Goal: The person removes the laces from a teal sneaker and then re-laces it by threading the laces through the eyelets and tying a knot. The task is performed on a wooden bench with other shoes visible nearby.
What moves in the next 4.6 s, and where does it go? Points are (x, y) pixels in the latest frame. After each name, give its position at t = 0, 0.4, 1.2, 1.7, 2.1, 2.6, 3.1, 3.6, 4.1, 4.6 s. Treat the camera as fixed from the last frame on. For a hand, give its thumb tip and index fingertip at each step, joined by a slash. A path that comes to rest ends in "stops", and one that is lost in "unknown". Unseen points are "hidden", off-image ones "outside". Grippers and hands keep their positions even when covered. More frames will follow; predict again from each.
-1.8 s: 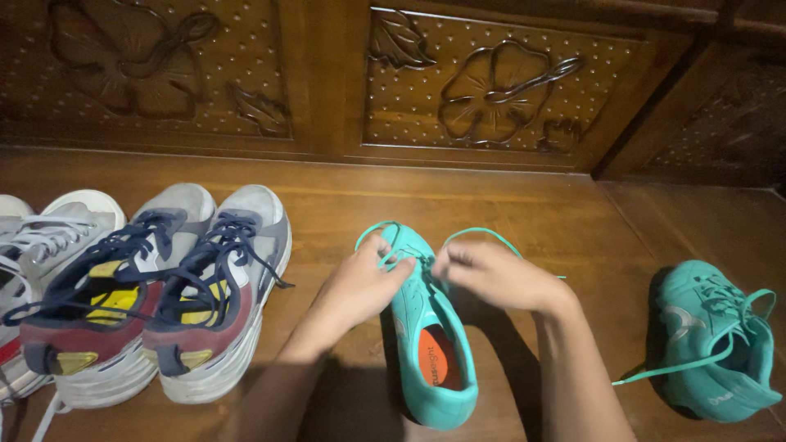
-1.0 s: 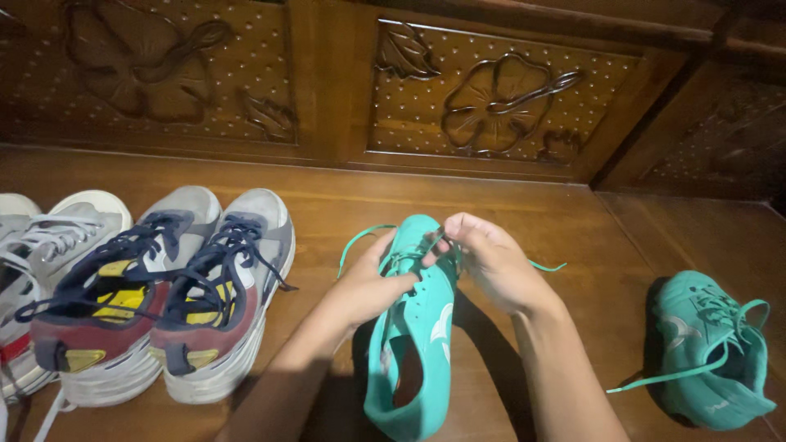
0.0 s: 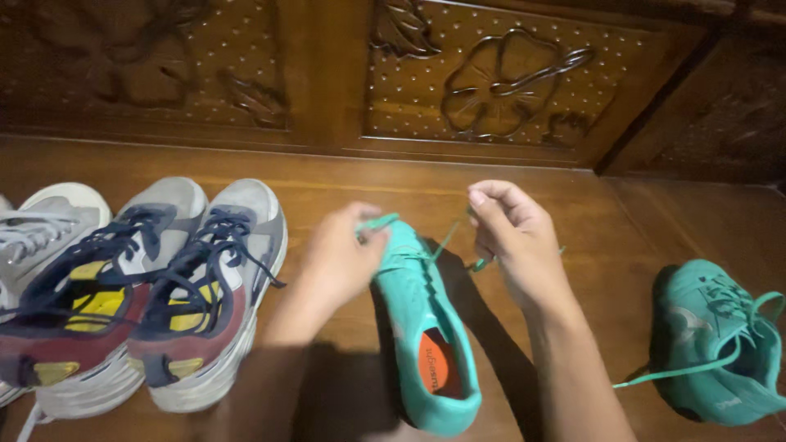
teal sneaker: (424, 324) (424, 324) (424, 324) (424, 324) (424, 324) (424, 324) (424, 324) (408, 312) (410, 278) (407, 278)
teal shoelace: (415, 254) (440, 246) (410, 260) (409, 262) (414, 266) (417, 263) (412, 264) (415, 257) (409, 230) (410, 228)
left hand: (397, 229)/(382, 207) (443, 225)/(460, 207) (278, 154)/(310, 162) (327, 207)/(315, 223) (403, 220)/(403, 210) (386, 257)/(391, 251) (391, 278)/(397, 272) (398, 260)/(389, 247) (387, 229)/(380, 223) (392, 228)/(385, 225)
right hand: (478, 197)/(471, 195) (471, 206)/(432, 216) (545, 190)/(529, 178) (537, 203)/(537, 197) (500, 230)/(486, 214) (479, 243)/(465, 241) (454, 271)/(446, 270) (453, 268)/(441, 262) (440, 240)/(437, 230) (441, 242)/(438, 222)

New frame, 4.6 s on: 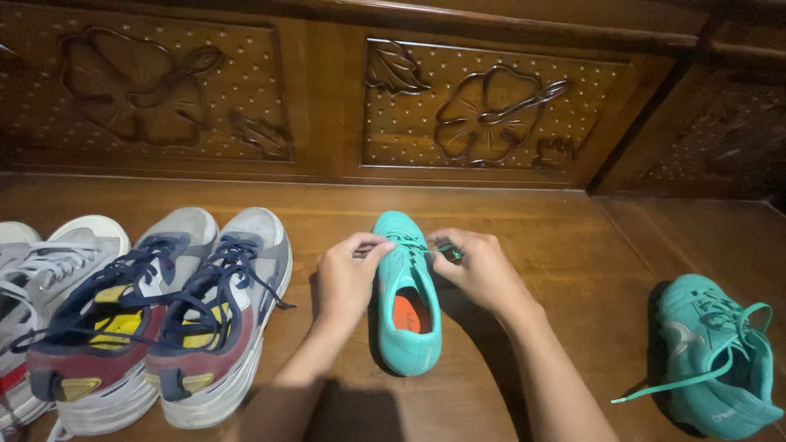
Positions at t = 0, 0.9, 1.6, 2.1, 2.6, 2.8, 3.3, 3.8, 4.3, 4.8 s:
teal sneaker: (405, 292) (406, 293) (410, 294) (411, 285) (407, 283) (404, 284) (408, 293) (414, 301) (402, 305) (400, 308)
teal shoelace: (408, 247) (411, 247) (329, 272) (332, 268) (417, 244) (449, 283) (342, 270) (417, 258) (407, 263) (385, 274)
left hand: (389, 247)/(383, 245) (413, 265)/(400, 242) (401, 244)/(403, 243) (396, 245)/(398, 248) (402, 246)/(401, 251) (404, 250)/(405, 254) (409, 249)/(405, 248) (453, 131)/(455, 133) (411, 247)/(393, 255) (288, 194)/(285, 242)
right hand: (435, 258)/(432, 240) (421, 257)/(421, 258) (413, 251)/(426, 244) (422, 246)/(422, 239) (411, 146)/(414, 149) (676, 32)/(667, 31) (419, 248)/(423, 222) (407, 282)/(426, 255) (409, 277)/(432, 294) (403, 290)/(429, 293)

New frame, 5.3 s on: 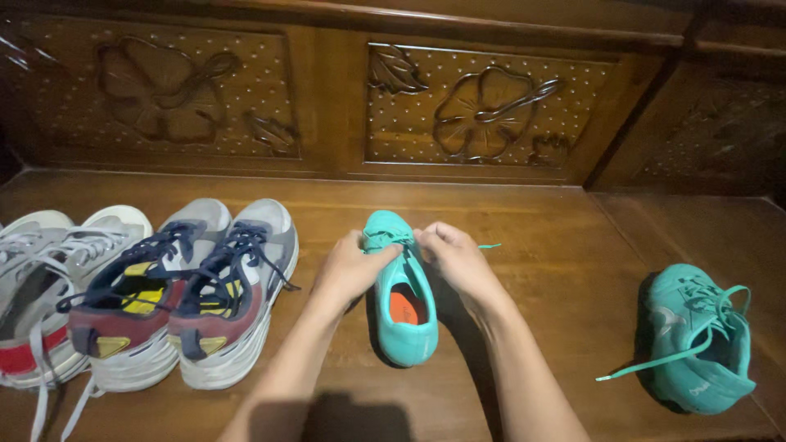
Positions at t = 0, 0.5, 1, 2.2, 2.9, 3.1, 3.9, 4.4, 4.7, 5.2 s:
teal shoelace: (395, 244) (400, 242) (410, 239) (417, 235) (400, 240) stops
left hand: (399, 247)/(378, 246) (389, 248)/(369, 262) (403, 247)/(382, 248) (430, 176)/(437, 186) (298, 127)/(318, 140) (279, 118)/(296, 143) (372, 214)/(383, 208) (374, 228)/(378, 221) (386, 242)/(387, 227) (386, 232)/(386, 218)
right hand: (418, 231)/(422, 249) (444, 227)/(435, 234) (437, 223)/(431, 237) (446, 192)/(429, 214) (572, 184)/(573, 163) (637, 176)/(627, 156) (449, 227)/(436, 217) (454, 219)/(450, 216) (450, 228)/(441, 213) (431, 246)/(432, 246)

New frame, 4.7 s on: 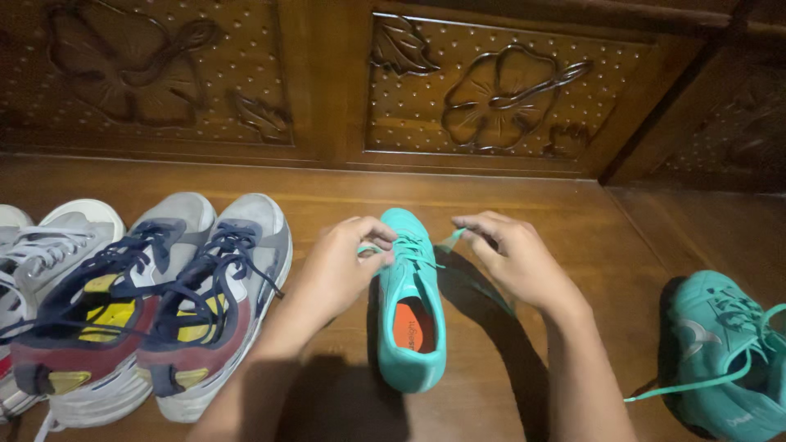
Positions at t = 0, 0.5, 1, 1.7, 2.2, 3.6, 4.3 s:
teal sneaker: (409, 300) (409, 300) (409, 300) (407, 294) (399, 290) (397, 283) (406, 284)
teal shoelace: (410, 253) (412, 254) (411, 252) (408, 245) (410, 246) (423, 255) (434, 242)
left hand: (392, 255)/(392, 237) (392, 244)/(392, 227) (395, 248)/(388, 226) (414, 270)/(397, 250) (390, 260)/(398, 250) (395, 259)/(394, 258) (394, 259)/(398, 259)
right hand: (466, 239)/(455, 220) (444, 261)/(445, 259) (434, 263)/(441, 259) (433, 288)/(429, 257) (411, 281)/(409, 260) (430, 278)/(421, 256) (455, 230)/(448, 236)

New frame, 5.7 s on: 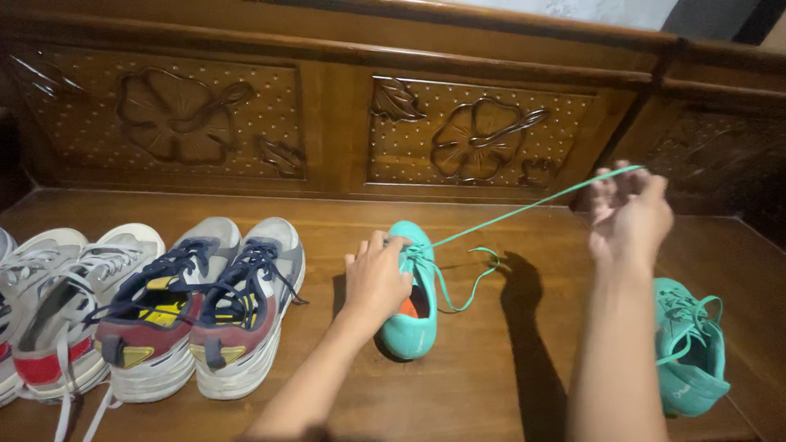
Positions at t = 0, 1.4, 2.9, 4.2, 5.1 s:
teal shoelace: (430, 248) (424, 249) (411, 246) (413, 236) (418, 245)
left hand: (404, 277)/(406, 244) (413, 185)/(421, 191) (404, 253)/(404, 246) (417, 261)/(416, 260) (423, 255)/(411, 235)
right hand: (655, 172)/(630, 164) (534, 193)/(529, 193) (434, 260)/(434, 251) (430, 270)/(421, 243) (430, 249)/(424, 247)

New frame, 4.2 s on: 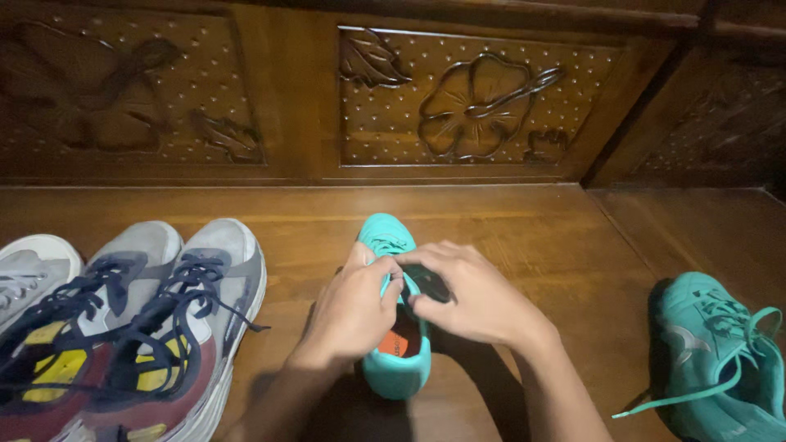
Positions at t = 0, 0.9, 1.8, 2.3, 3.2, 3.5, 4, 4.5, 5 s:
teal shoelace: (393, 252) (400, 264) (395, 269) (369, 260) (382, 268) (387, 268) (387, 262) (384, 262) (405, 273)
left hand: (400, 284)/(398, 280) (406, 279)/(390, 250) (330, 248)/(341, 225) (352, 256)/(361, 236) (377, 248)/(398, 263) (376, 259)/(384, 256) (382, 271)/(372, 262) (388, 284)/(376, 279) (403, 303)/(363, 257)
right hand: (415, 301)/(403, 263) (415, 269)/(409, 265) (494, 240)/(527, 248) (388, 270)/(381, 255) (388, 263)/(386, 245) (408, 276)/(408, 264) (405, 292)/(404, 278) (397, 288)/(398, 278) (512, 212)/(491, 220)

